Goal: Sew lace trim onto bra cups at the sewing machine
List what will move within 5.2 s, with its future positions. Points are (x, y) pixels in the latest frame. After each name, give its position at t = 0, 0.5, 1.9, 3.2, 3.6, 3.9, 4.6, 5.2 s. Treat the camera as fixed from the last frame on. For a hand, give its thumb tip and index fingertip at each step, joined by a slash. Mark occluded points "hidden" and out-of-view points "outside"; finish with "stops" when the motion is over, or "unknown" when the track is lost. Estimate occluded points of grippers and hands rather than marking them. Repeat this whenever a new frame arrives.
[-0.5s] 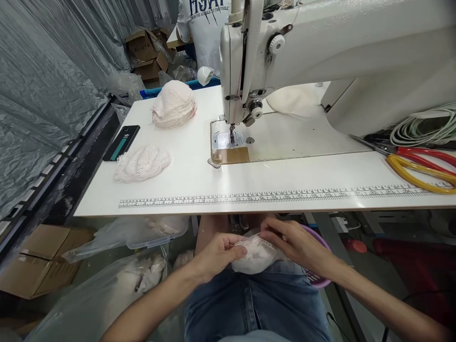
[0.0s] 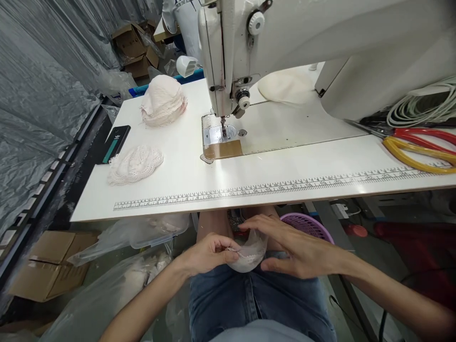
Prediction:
white lace and mesh bra cup piece: (249, 253) (239, 253) (240, 256) (246, 256) (246, 256) (247, 255) (251, 252) (253, 251)
left hand: (244, 257)/(249, 258) (232, 249)/(232, 252) (240, 257)/(233, 258) (240, 262)/(243, 257) (239, 259)/(245, 254) (248, 261)/(246, 257) (253, 259)/(249, 250) (252, 254)/(247, 252)
right hand: (264, 264)/(241, 229) (252, 258)/(253, 259) (257, 262)/(255, 261) (257, 262)/(265, 259) (257, 262)/(262, 259) (258, 261)/(265, 259) (257, 255)/(266, 258) (257, 252)/(270, 254)

